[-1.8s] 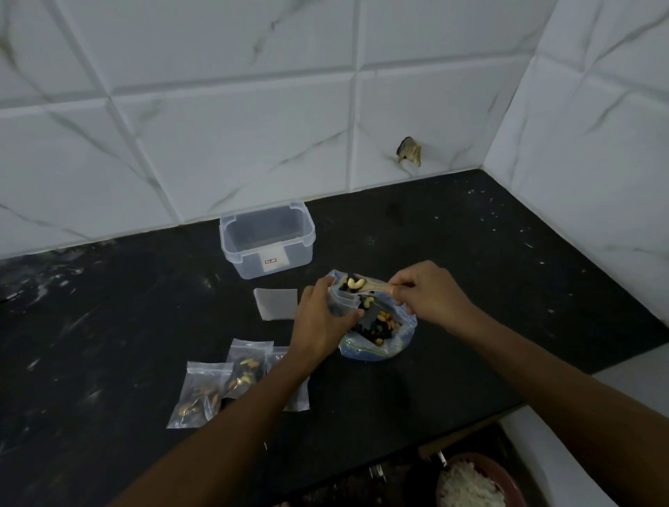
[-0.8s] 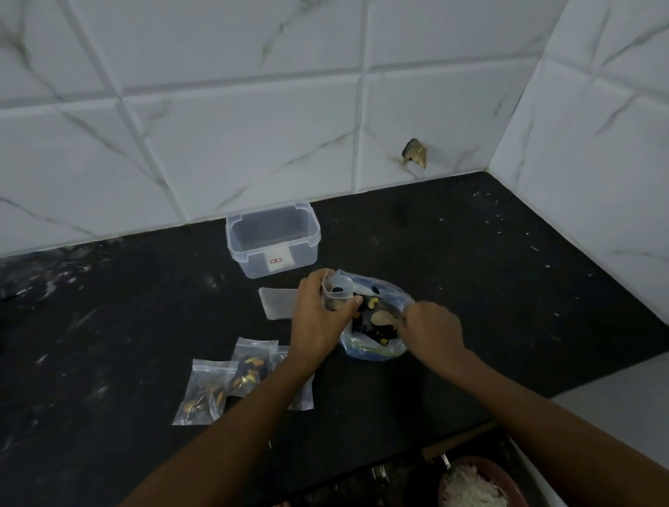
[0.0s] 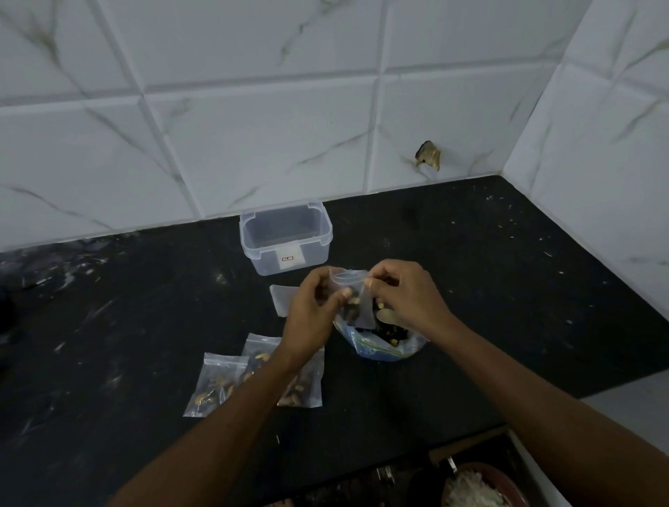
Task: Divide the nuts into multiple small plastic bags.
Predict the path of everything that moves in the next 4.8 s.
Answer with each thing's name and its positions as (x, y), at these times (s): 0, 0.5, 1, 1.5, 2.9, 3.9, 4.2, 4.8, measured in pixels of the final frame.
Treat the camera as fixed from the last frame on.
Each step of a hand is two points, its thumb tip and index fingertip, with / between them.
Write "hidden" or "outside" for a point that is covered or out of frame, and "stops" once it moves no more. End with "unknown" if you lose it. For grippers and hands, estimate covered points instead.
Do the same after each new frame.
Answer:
small clear zip bag: (353, 298) (348, 297) (354, 295) (354, 294) (334, 301) (216, 396) (217, 390) (235, 388)
left hand: (346, 292)/(341, 271) (331, 277)/(341, 277) (337, 273)/(344, 278) (346, 276)/(353, 276) (331, 284)/(339, 287) (228, 376)/(234, 377) (232, 368)/(233, 364) (300, 315)/(301, 293)
right hand: (369, 280)/(366, 284) (368, 280)/(366, 277) (368, 283)/(365, 276) (362, 277)/(359, 280) (353, 282)/(349, 282) (262, 370)/(257, 367) (277, 350)/(272, 346) (373, 305)/(373, 320)

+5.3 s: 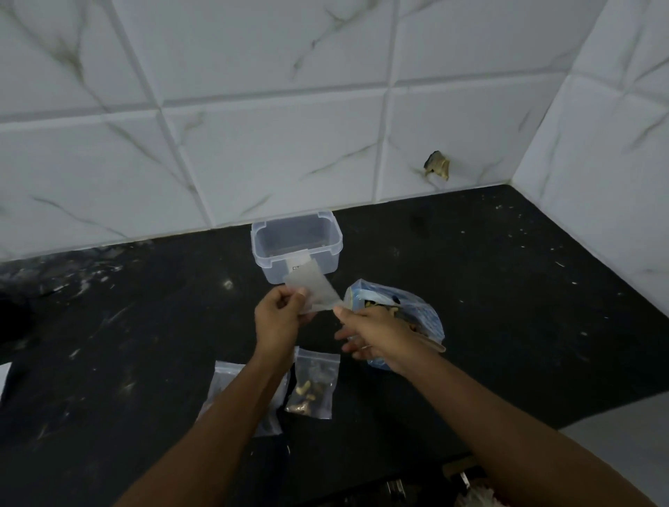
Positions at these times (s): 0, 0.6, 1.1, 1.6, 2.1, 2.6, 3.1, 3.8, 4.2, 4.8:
wooden spoon: (429, 342) hidden hidden hidden hidden hidden (408, 332) (413, 322) (418, 330) (402, 315)
small clear zip bag: (311, 287) (336, 317) (351, 310) (358, 309) (361, 320) (368, 320) (355, 324) (360, 327) stops
left hand: (302, 293)/(305, 291) (313, 322)/(293, 314) (356, 314)/(352, 319) (350, 314)/(349, 319) (380, 341)/(360, 280) (384, 338)/(368, 288) (365, 339)/(351, 297) (372, 339)/(359, 298) (377, 338)/(366, 303) (372, 334)/(362, 302)
right hand: (335, 307)/(336, 323) (350, 312)/(348, 315) (356, 307)/(349, 314) (367, 306)/(365, 311) (369, 299)/(367, 308) (378, 298)/(373, 301) (415, 328)/(425, 326) (433, 326)/(426, 316) (441, 322)/(426, 314) (418, 321)/(409, 312)

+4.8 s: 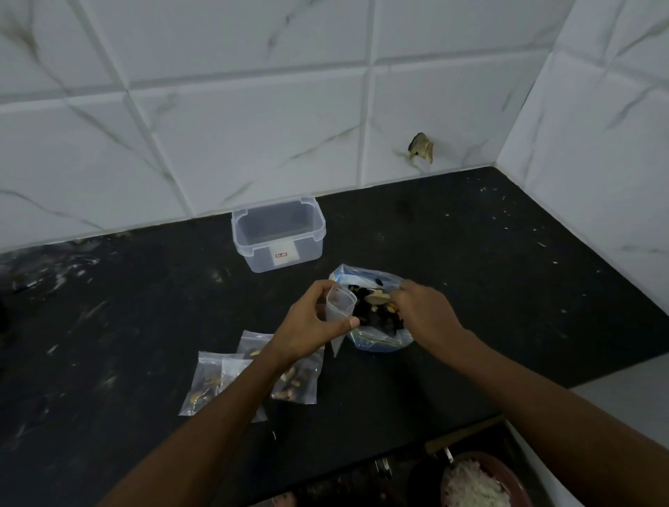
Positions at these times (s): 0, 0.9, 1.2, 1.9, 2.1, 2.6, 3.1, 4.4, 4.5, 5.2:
wooden spoon: (385, 299) (369, 306) (366, 304) (374, 306) (380, 304) (385, 284) (368, 280) (381, 304) (386, 301) (364, 279)
small clear zip bag: (340, 313) (337, 314) (339, 313) (331, 313) (329, 309) (355, 295) (349, 294) (327, 309) (328, 307) (352, 292)
left hand: (354, 319)/(344, 287) (351, 318)/(344, 292) (355, 318)/(346, 292) (347, 323)/(333, 289) (349, 318)/(330, 282) (375, 304)/(345, 275) (369, 299)/(342, 275) (340, 310)/(330, 287) (343, 307)/(331, 282) (367, 297)/(351, 274)
right hand: (401, 305)/(392, 296) (382, 311)/(373, 316) (380, 309)/(372, 312) (386, 312)/(377, 311) (394, 310)/(384, 307) (406, 289)/(394, 291) (386, 317)/(380, 304) (394, 307)/(385, 307) (400, 303)/(391, 302) (388, 326)/(383, 311)

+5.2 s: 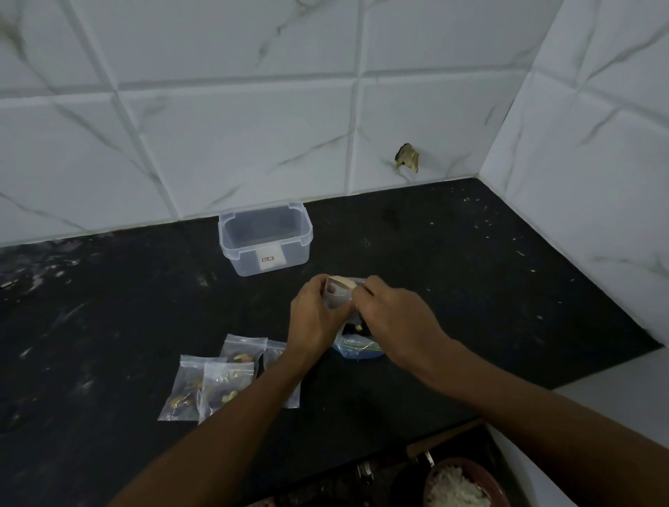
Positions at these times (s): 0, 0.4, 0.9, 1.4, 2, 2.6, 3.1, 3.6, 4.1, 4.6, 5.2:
wooden spoon: (348, 283) (386, 295) (359, 323) (366, 306) (355, 272) (385, 290) (366, 318) stops
small clear zip bag: (337, 296) (322, 294) (323, 312) (319, 303) (336, 290) (325, 281) (326, 283) (337, 290) (330, 297) (332, 298) (339, 294)
left hand: (352, 301)/(336, 279) (339, 297)/(324, 277) (337, 310)/(326, 292) (335, 305)/(322, 282) (357, 293)/(337, 270) (345, 286)/(332, 269) (346, 282)/(327, 265) (323, 274)/(326, 267) (316, 276)/(323, 278) (318, 278)/(323, 280) (331, 282)/(337, 282)
right hand: (371, 330)/(367, 314) (402, 287)/(399, 298) (369, 321)/(369, 327) (381, 310)/(373, 309) (366, 282)/(367, 283) (399, 289)/(398, 295) (349, 301)/(352, 280) (349, 284)/(343, 285) stops

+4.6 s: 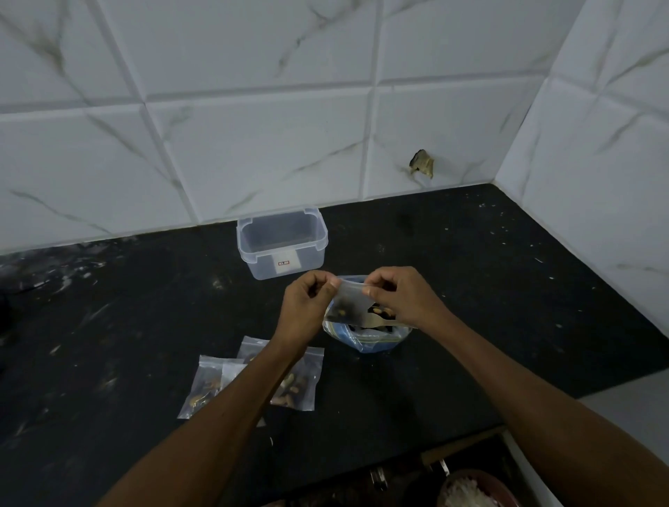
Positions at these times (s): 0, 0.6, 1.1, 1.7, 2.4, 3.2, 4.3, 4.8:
small clear zip bag: (348, 302) (354, 299) (355, 301) (355, 300) (352, 302) (327, 302) (287, 349) (299, 378)
left hand: (334, 283)/(339, 284) (347, 287)/(352, 287) (346, 282)/(351, 286) (345, 279)/(349, 282) (346, 283)/(349, 284) (308, 283)/(311, 289) (268, 327)/(271, 328) (289, 348)/(286, 347)
right hand: (364, 289)/(362, 290) (363, 287)/(358, 287) (361, 286)/(356, 286) (366, 287)/(364, 288) (370, 287)/(368, 289) (351, 292)/(349, 289) (307, 325)/(304, 327) (325, 359)/(319, 350)

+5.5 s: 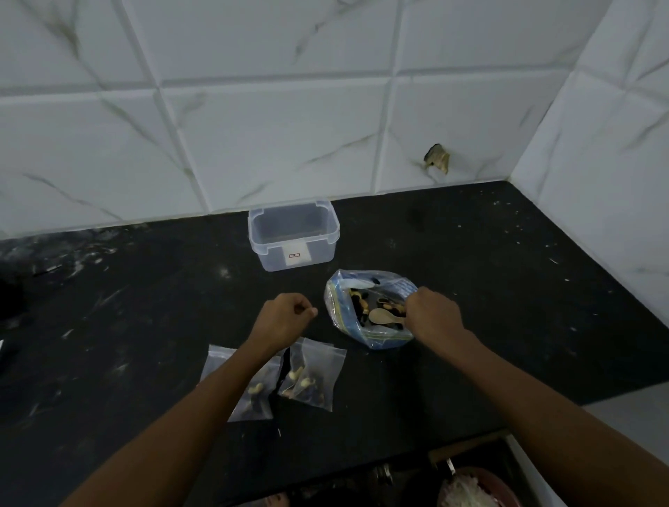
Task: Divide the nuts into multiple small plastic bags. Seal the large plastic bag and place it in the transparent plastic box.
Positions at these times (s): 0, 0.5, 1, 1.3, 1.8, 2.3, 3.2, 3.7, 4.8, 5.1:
wooden spoon: (394, 318) (392, 311) (401, 394) (384, 381) (379, 377) stops
large blue-trimmed plastic bag of nuts: (371, 308) (371, 308) (371, 308) (371, 308) (371, 308) (373, 310) (370, 311) (367, 310) (374, 301) (369, 285)
left hand: (314, 307)/(316, 310) (290, 308)/(293, 312) (292, 300)/(297, 305) (299, 300)/(304, 304) (310, 293)/(314, 298) (346, 281)/(330, 290) (330, 275)/(338, 292) (330, 287)/(335, 291) (319, 284)/(315, 283) (327, 272)/(325, 275)
right hand: (408, 312)/(411, 305) (404, 311)/(403, 302) (414, 393)/(412, 402) (397, 380)/(394, 389) (387, 347)/(399, 358) (409, 303)/(420, 301) (399, 297)/(397, 293) (406, 280)/(390, 287) (429, 289)/(433, 282) (415, 291)/(414, 289)

